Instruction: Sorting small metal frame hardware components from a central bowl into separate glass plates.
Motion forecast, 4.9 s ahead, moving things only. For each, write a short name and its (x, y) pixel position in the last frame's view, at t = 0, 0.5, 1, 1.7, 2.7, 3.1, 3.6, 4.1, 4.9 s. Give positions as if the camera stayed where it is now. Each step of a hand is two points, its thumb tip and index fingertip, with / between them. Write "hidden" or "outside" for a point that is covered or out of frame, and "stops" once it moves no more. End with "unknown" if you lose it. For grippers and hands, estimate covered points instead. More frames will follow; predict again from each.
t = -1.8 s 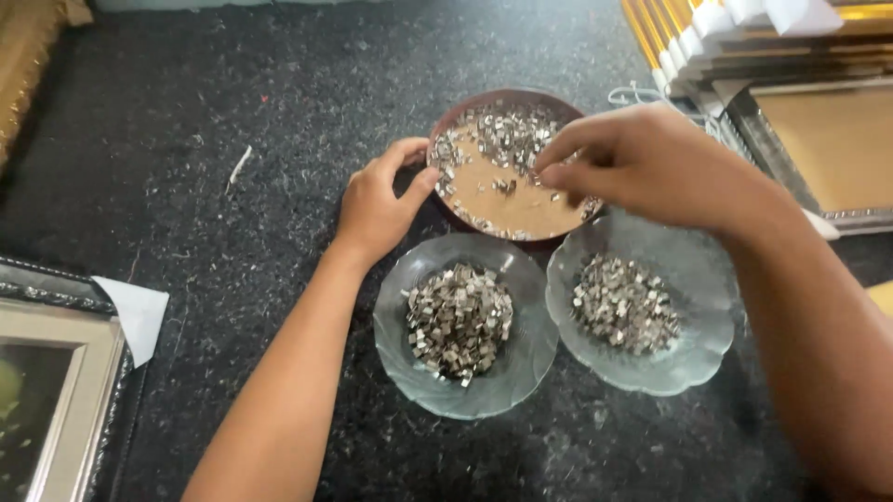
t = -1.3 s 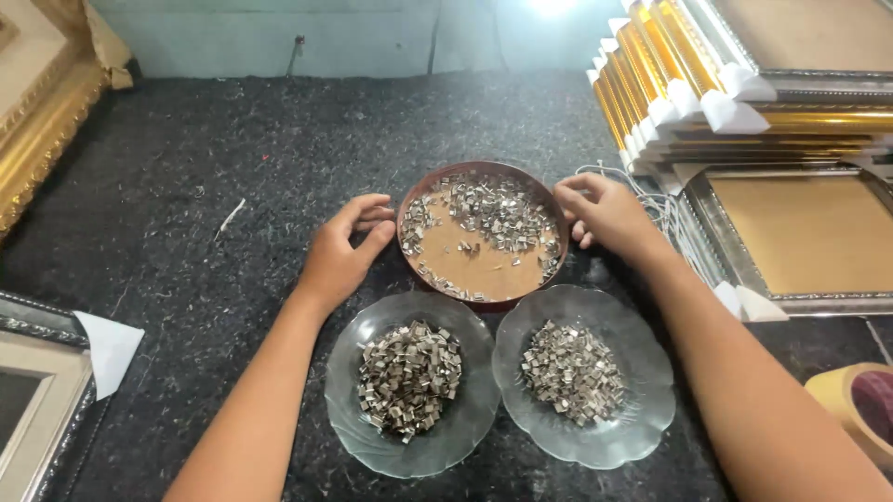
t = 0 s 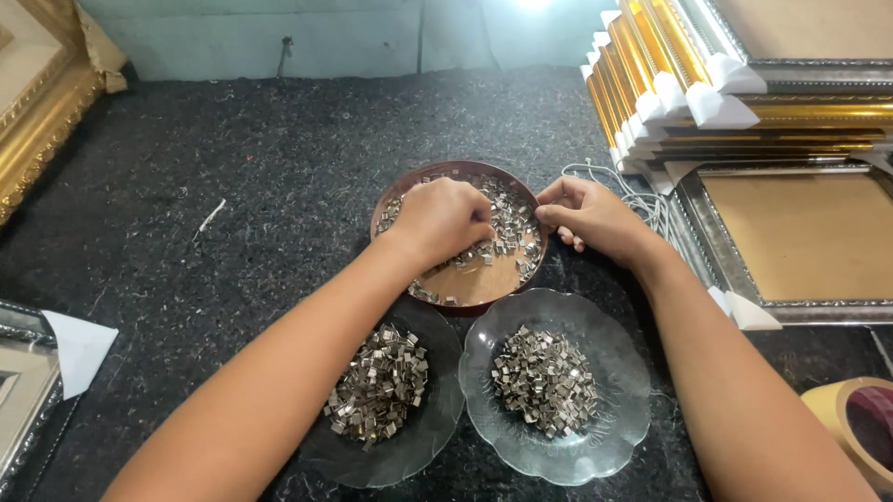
pinch of small metal clips: hidden hidden hidden hidden hidden hidden hidden (426, 202) (445, 221)
left hand: (493, 231)/(484, 227) (473, 232)/(479, 231) (482, 255)/(488, 255) (396, 307)/(408, 311) (461, 201)/(486, 191) (454, 246)/(455, 243) (453, 234)/(451, 230) (440, 212)/(439, 207) (447, 232)/(450, 231)

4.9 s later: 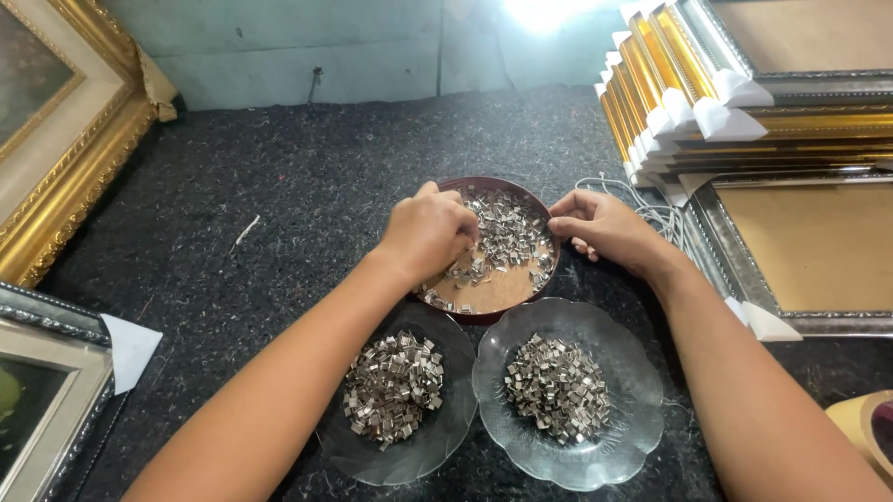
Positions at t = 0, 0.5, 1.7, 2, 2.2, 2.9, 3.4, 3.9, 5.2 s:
pinch of small metal clips: (462, 234) (447, 235) (467, 252) (467, 246) (457, 233) (475, 250) (456, 238) (476, 252) (453, 236)
left hand: (464, 245)/(467, 243) (466, 247)/(467, 241) (463, 252)/(465, 251) (469, 256)/(473, 255) (471, 249)/(471, 244) (479, 250)/(485, 247) (456, 238)/(467, 241) (478, 258)/(480, 257) (464, 246)/(470, 246)

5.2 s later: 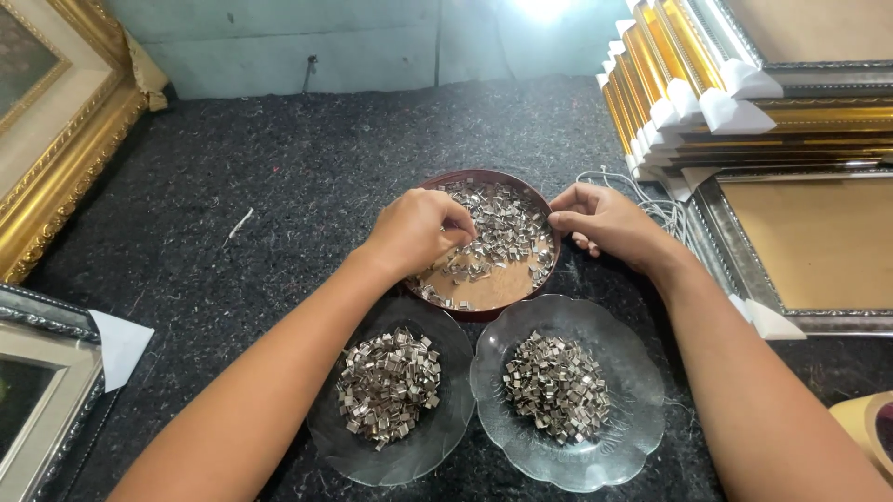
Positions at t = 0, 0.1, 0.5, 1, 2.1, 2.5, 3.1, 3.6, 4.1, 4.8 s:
pinch of small metal clips: (453, 230) (453, 228) (474, 242) (461, 232) (376, 342) (364, 354) hidden hidden hidden hidden
left hand: (464, 240)/(470, 240) (461, 245)/(468, 240) (477, 250)/(479, 251) (461, 244)/(466, 240) (377, 336)/(389, 336) (358, 360)/(386, 338) (351, 359)/(404, 339) (463, 246)/(469, 242) (472, 225)/(467, 218) (472, 234)/(471, 233)

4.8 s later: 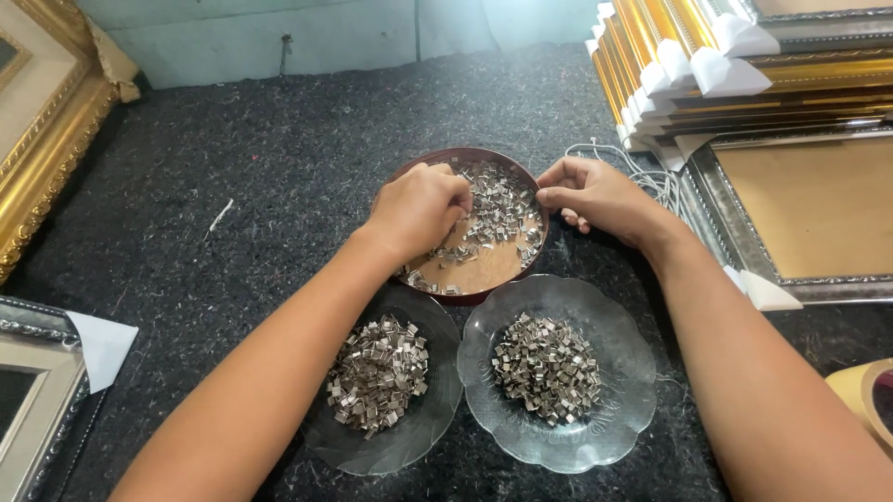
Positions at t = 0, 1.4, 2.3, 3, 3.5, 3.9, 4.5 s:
pinch of small metal clips: hidden (419, 235) (365, 330) (489, 305) (570, 307) (565, 305) (517, 305)
left hand: (460, 214)/(459, 213) (430, 245)/(434, 244) (359, 333)/(373, 322) (489, 312)/(490, 298) (573, 319)/(570, 306) (568, 319)/(582, 298) (518, 306)/(529, 303)

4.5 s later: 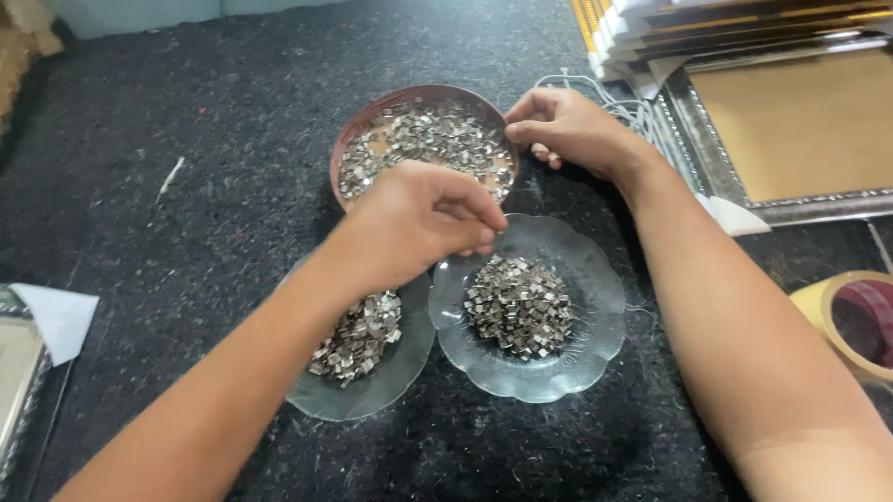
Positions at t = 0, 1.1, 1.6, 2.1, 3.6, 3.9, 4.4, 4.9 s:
pinch of small metal clips: hidden hidden (441, 173) (411, 152) (394, 143) (410, 157) (402, 145) (427, 163)
left hand: (492, 238)/(504, 234) (359, 215)/(361, 196) (438, 173)/(450, 173) (418, 160)/(425, 156) (401, 157)/(414, 154) (415, 170)/(414, 166) (425, 158)/(414, 152) (430, 169)/(429, 168)

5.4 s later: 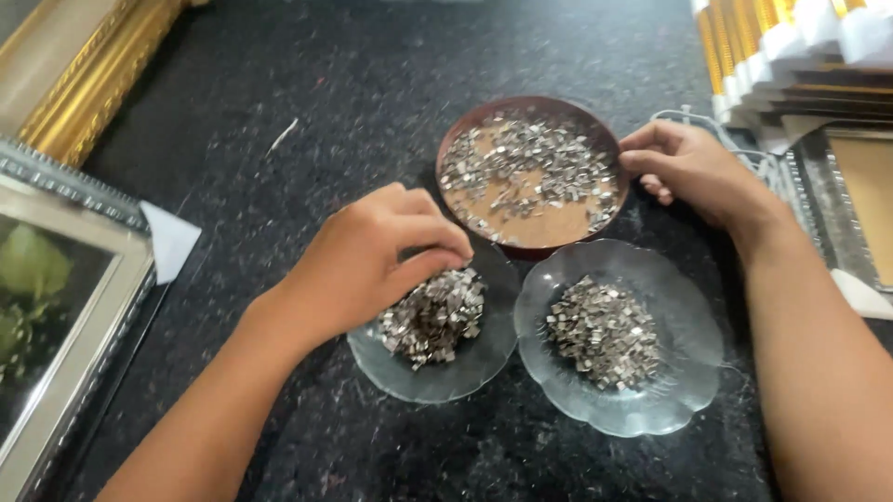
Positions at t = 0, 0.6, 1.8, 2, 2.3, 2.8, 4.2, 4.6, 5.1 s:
pinch of small metal clips: (462, 261) (413, 271) hidden hidden hidden hidden hidden hidden hidden
pinch of small metal clips: hidden hidden (597, 178) (597, 181) (593, 186) (612, 149) (597, 185) stops
left hand: (456, 261)/(469, 260) (395, 288)/(425, 258) (442, 160)/(447, 146) stops
right hand: (622, 162)/(620, 161) (620, 161)/(619, 159) (586, 187)/(586, 178) (571, 195)/(584, 188) (572, 201)/(576, 188) (609, 158)/(606, 151) (580, 198)/(581, 192) (575, 208)/(583, 204) (575, 210)/(583, 204)

